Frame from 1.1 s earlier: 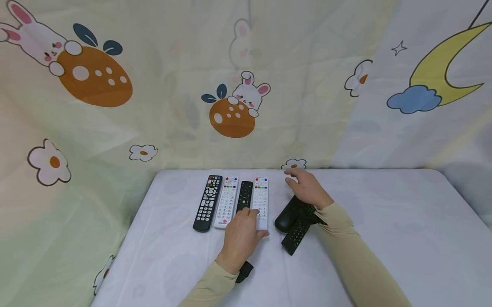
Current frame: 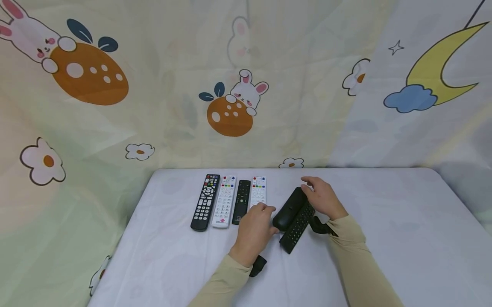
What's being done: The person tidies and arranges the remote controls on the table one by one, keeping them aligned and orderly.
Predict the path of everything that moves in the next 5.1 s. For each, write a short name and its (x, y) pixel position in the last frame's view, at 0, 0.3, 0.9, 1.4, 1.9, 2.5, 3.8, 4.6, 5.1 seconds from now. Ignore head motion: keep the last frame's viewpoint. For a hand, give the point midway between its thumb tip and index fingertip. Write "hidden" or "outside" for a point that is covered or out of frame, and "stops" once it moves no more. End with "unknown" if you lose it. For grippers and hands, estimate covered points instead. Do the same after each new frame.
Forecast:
black remote with rounded ends: (290, 209) (290, 209) (291, 208) (291, 205) (293, 201) (296, 199) (313, 202) (327, 206) (334, 207)
left hand: (278, 222) (280, 222) (283, 223) (284, 220) (287, 218) (293, 217) (317, 220) (332, 224) (339, 223)
right hand: (305, 182) (306, 185) (305, 187) (304, 186) (305, 181) (309, 174) (321, 175) (329, 178) (332, 179)

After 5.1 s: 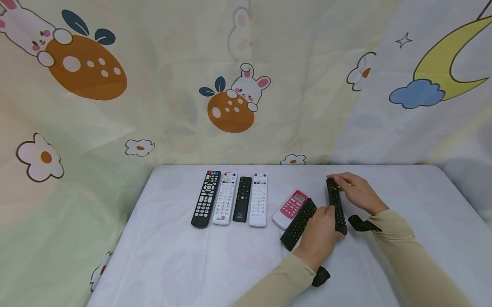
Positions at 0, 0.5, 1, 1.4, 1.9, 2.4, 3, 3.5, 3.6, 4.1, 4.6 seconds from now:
black remote with rounded ends: (337, 206) (344, 204) (349, 205) (348, 205) stops
left hand: (341, 221) (352, 222) (355, 223) (355, 224) (353, 224) (346, 217) (335, 218) (312, 222) (309, 223) (295, 231) (289, 240)
right hand: (334, 177) (340, 176) (344, 176) (342, 177) (343, 178) (343, 175) (334, 181) (325, 189) (324, 191) (319, 197) (316, 202)

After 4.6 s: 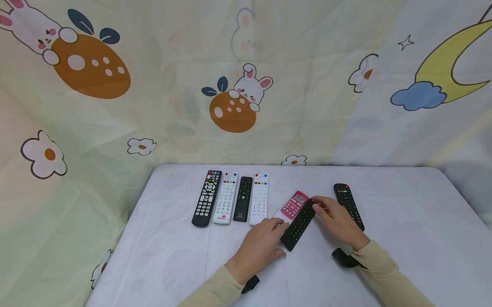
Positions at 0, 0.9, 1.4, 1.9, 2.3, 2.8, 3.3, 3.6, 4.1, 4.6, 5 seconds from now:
black rectangular remote: (299, 224) (299, 224) (301, 224) (306, 223) (311, 220) (317, 216) (320, 210) (322, 208) (324, 207) stops
left hand: (290, 240) (292, 239) (294, 239) (300, 239) (306, 237) (314, 233) (318, 228) (322, 226) (326, 226) (328, 223) (331, 223)
right hand: (316, 202) (315, 202) (316, 201) (318, 197) (321, 194) (322, 189) (324, 183) (323, 181) stops

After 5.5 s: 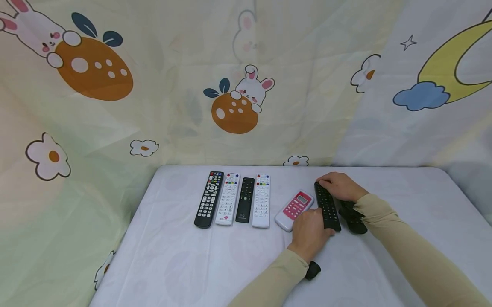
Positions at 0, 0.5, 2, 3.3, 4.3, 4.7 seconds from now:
left hand: (332, 223) (332, 224) (292, 213) (286, 223) stops
right hand: (321, 182) (320, 183) (309, 188) (299, 194) (299, 193) (298, 188)

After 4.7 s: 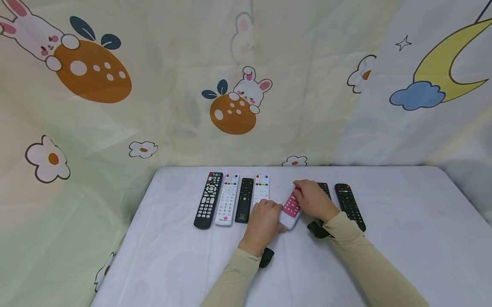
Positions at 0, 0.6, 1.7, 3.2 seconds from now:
right hand: (297, 187) (298, 183) (290, 179) (286, 184)

